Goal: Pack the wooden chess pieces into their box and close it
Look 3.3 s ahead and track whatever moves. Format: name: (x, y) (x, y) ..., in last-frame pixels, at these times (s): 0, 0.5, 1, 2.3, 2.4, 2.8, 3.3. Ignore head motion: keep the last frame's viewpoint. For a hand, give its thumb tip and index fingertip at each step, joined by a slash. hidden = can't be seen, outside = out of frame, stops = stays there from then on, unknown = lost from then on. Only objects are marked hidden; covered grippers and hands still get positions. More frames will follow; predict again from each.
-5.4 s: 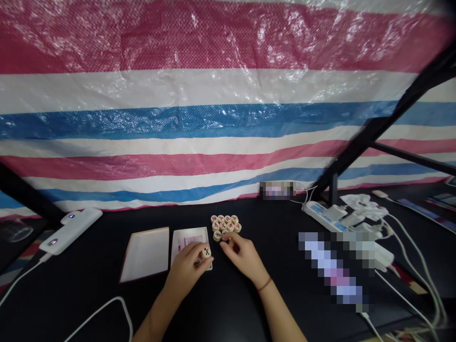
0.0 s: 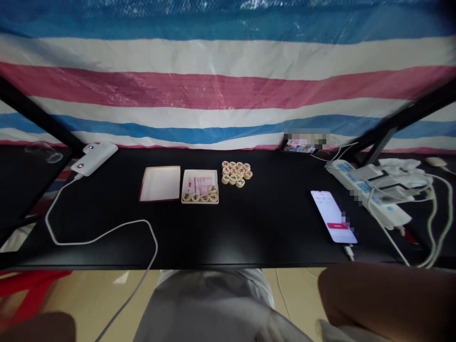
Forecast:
round wooden chess piece: hidden hidden hidden (251, 184) (248, 183) (241, 188) hidden
round wooden chess piece: hidden hidden hidden (213, 174) (221, 178) (240, 182) (251, 184)

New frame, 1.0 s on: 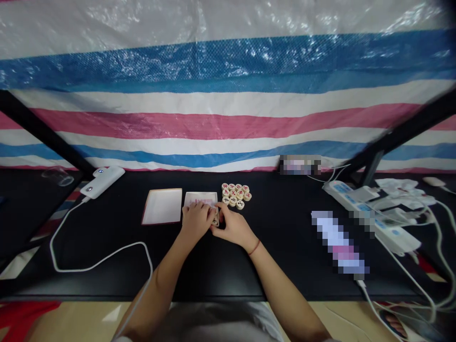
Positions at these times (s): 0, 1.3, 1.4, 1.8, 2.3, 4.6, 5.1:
round wooden chess piece: hidden (251, 207) (248, 206) (241, 211) hidden hidden hidden
round wooden chess piece: hidden (213, 198) (220, 202) (238, 207) (250, 207) (248, 207) (249, 203)
left hand: (213, 210)/(209, 213) (215, 204)/(214, 193) (222, 209)/(221, 199) (234, 214)/(236, 203) (241, 207)/(244, 189) (199, 215)/(199, 203) (201, 224)/(202, 209)
right hand: (214, 225)/(214, 209) (251, 209)/(254, 209) (248, 209)/(249, 208) (239, 211)/(240, 207) (247, 208)/(253, 203) unknown

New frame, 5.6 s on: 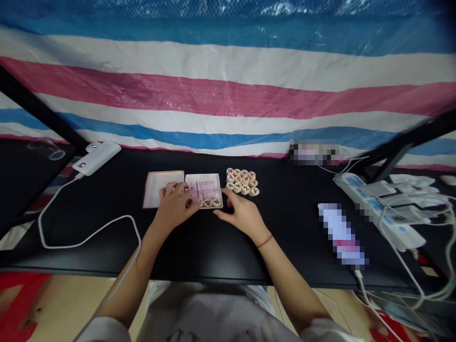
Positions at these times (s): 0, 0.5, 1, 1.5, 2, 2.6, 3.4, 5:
round wooden chess piece: hidden (190, 203) (187, 197) (234, 200) hidden hidden hidden hidden
round wooden chess piece: hidden hidden hidden (207, 193) (220, 202) (232, 199) (230, 194) (230, 194)
round wooden chess piece: hidden (200, 203) (200, 203) (200, 203) (200, 203) (200, 203) (199, 202) (242, 198)
left hand: (197, 202)/(195, 195) (196, 209)/(191, 202) (196, 199)/(195, 196) (216, 195)/(215, 191) (222, 204)/(223, 194) (209, 207)/(208, 195) (200, 209)/(202, 201) (208, 191)/(206, 188)
right hand: (220, 207)/(223, 192) (213, 209)/(216, 195) (215, 207)/(217, 193) (231, 203)/(231, 197) (224, 212)/(222, 200) (233, 203)/(232, 193) (233, 200)/(231, 192) (239, 202)/(238, 191)

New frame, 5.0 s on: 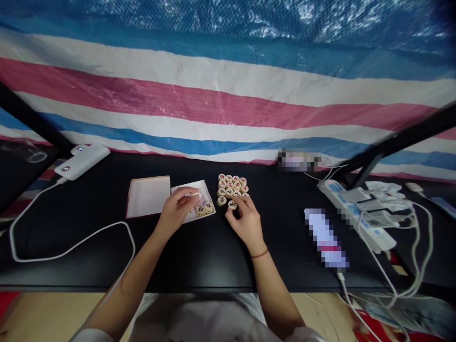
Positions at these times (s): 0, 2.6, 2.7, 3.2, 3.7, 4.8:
round wooden chess piece: (195, 196) (229, 201) stops
round wooden chess piece: (201, 210) (201, 210) (201, 210) (200, 210) (200, 211) (237, 204)
left hand: (199, 197)/(197, 194) (209, 224)/(208, 209) (206, 221)/(204, 204) (201, 217)/(201, 208) (202, 216)/(200, 212) (207, 203)/(209, 195)
right hand: (230, 208)/(229, 197) (231, 207)/(232, 203) (232, 207)/(232, 203) (225, 211)/(223, 205) (207, 219)/(207, 206) (242, 211)/(239, 208)

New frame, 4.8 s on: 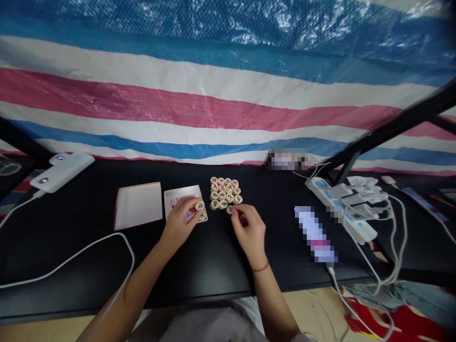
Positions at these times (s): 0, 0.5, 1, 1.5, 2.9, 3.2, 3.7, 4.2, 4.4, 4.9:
round wooden chess piece: (199, 205) (204, 210) (210, 218) (230, 213) (231, 206) stops
round wooden chess piece: (202, 217) hidden hidden hidden (203, 217) (207, 217) (239, 210) stops
round wooden chess piece: hidden hidden hidden hidden hidden hidden (203, 212) (208, 220) (214, 225) (243, 208)
left hand: (200, 209)/(202, 201) (203, 213)/(206, 203) (210, 223)/(211, 213) (210, 226)/(211, 210) (201, 219)/(207, 214) (206, 220)/(208, 214) (203, 215)/(206, 208) (206, 222)/(213, 216) (208, 228)/(219, 219) (199, 224)/(203, 216)

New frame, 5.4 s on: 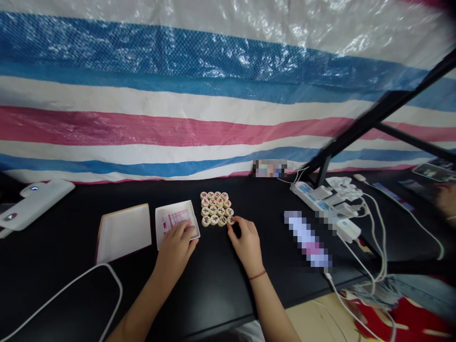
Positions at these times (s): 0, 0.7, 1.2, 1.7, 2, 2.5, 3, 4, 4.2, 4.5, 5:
white chess box tray: (177, 223) (177, 224) (174, 223) (177, 221) (178, 221) (181, 218) (178, 207) stops
red-edged box lid: (124, 233) (124, 233) (124, 233) (124, 233) (127, 231) (135, 230) (134, 221) (138, 218) stops
folded red-and-white chessboard sheet: (177, 220) (177, 220) (170, 223) (220, 250) (224, 250) (223, 249) (227, 245) stops
left hand: (194, 237)/(196, 231) (157, 215)/(156, 209) (158, 221)/(163, 212) (164, 232)/(160, 218) (164, 244)/(161, 232) (171, 240)/(165, 237) (171, 227)/(165, 226) (186, 239)/(185, 247) stops
right hand: (232, 225)/(231, 220) (199, 228)/(191, 225) (174, 215)/(173, 211) (218, 243)/(217, 229) (230, 248)/(229, 237) (222, 254)/(221, 244) (210, 254)/(205, 255) (186, 241)/(190, 242) stops

